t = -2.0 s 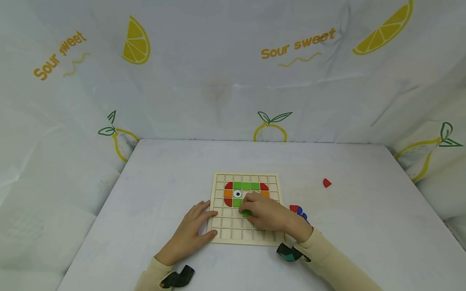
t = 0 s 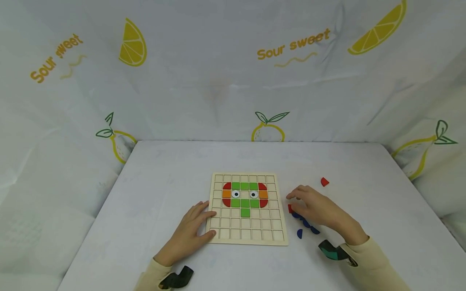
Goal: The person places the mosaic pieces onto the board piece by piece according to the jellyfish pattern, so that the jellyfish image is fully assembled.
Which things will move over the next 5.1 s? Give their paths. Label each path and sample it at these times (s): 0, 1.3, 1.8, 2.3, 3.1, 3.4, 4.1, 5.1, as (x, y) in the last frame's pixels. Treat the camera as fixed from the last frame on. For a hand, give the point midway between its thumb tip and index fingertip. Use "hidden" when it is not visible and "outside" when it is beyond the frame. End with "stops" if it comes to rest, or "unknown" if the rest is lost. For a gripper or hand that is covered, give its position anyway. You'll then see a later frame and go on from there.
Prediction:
red quarter-circle tile: (291, 209) (283, 201) (265, 203) (256, 211) stops
right hand: (295, 205) (286, 204) (268, 208) (260, 216) (255, 220) (255, 220) (261, 211) (314, 188)

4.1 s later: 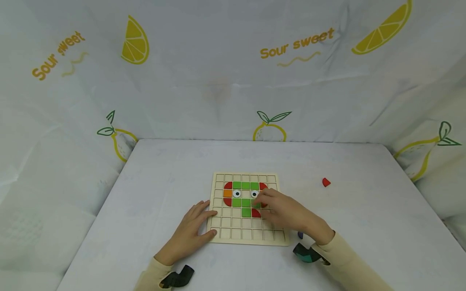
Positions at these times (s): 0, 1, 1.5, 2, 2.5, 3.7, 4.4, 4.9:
red quarter-circle tile: (326, 182) (326, 183) (326, 183) (327, 184) (322, 185) (317, 189) (285, 184) (261, 193)
right hand: (263, 211) (316, 188) (328, 184) (329, 186) (326, 187) (318, 193) (287, 188) (262, 198)

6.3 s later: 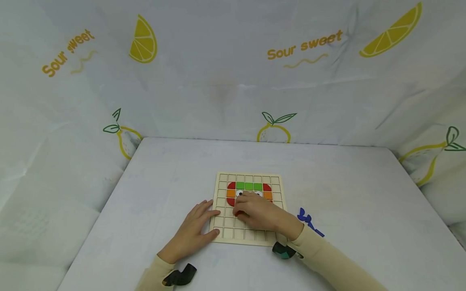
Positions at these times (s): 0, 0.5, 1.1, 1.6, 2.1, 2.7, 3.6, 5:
blue semicircle tile: (302, 212) (302, 212) (302, 212) hidden hidden (302, 211) (304, 206) (258, 224)
right hand: (240, 219) (241, 219) (257, 214) (280, 211) (302, 208) (308, 209) (303, 210) (263, 224)

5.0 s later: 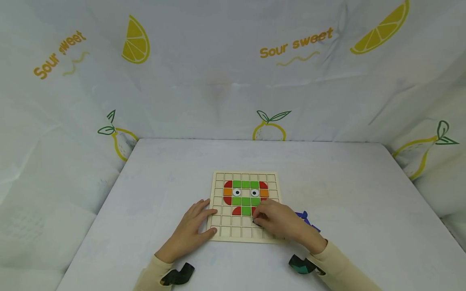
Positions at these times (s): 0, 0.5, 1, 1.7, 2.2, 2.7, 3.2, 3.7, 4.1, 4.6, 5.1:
blue semicircle tile: (299, 214) (299, 214) (299, 214) (299, 214) (299, 214) (297, 213) (295, 210) (289, 206) (276, 208) (264, 221) (258, 233)
right hand: (259, 222) (258, 222) (261, 217) (297, 203) (301, 212) (300, 217) (299, 213) (293, 209) (279, 210) (268, 222) (261, 232)

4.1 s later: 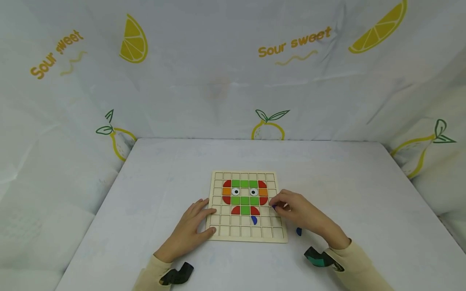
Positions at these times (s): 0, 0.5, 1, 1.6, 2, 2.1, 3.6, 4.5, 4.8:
blue semicircle tile: (275, 207) (263, 220) (257, 232) stops
blue semicircle tile: (302, 216) (302, 216) (302, 216) (302, 216) (302, 216) (302, 216) (302, 216) (296, 213) (279, 214)
right hand: (278, 210) (267, 221) (260, 231) (260, 233) (257, 236) (257, 235) (309, 217) (297, 218) (281, 218)

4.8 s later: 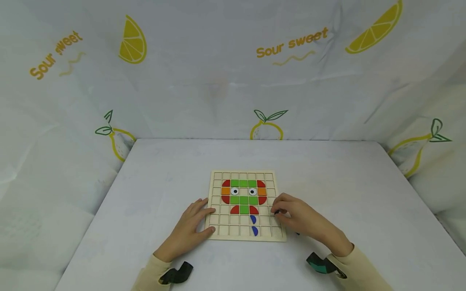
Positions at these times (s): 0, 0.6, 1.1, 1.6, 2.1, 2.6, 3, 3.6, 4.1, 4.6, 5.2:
blue semicircle tile: (277, 213) (250, 217) (244, 220) stops
blue semicircle tile: (312, 227) (312, 227) (312, 227) (312, 227) (312, 227) (312, 227) (312, 227) (312, 226) (309, 219) (272, 199) (248, 220)
right hand: (280, 217) (252, 223) (247, 225) (247, 225) (263, 218) (295, 212) (307, 214) (313, 226) (313, 223) (278, 198) (252, 219)

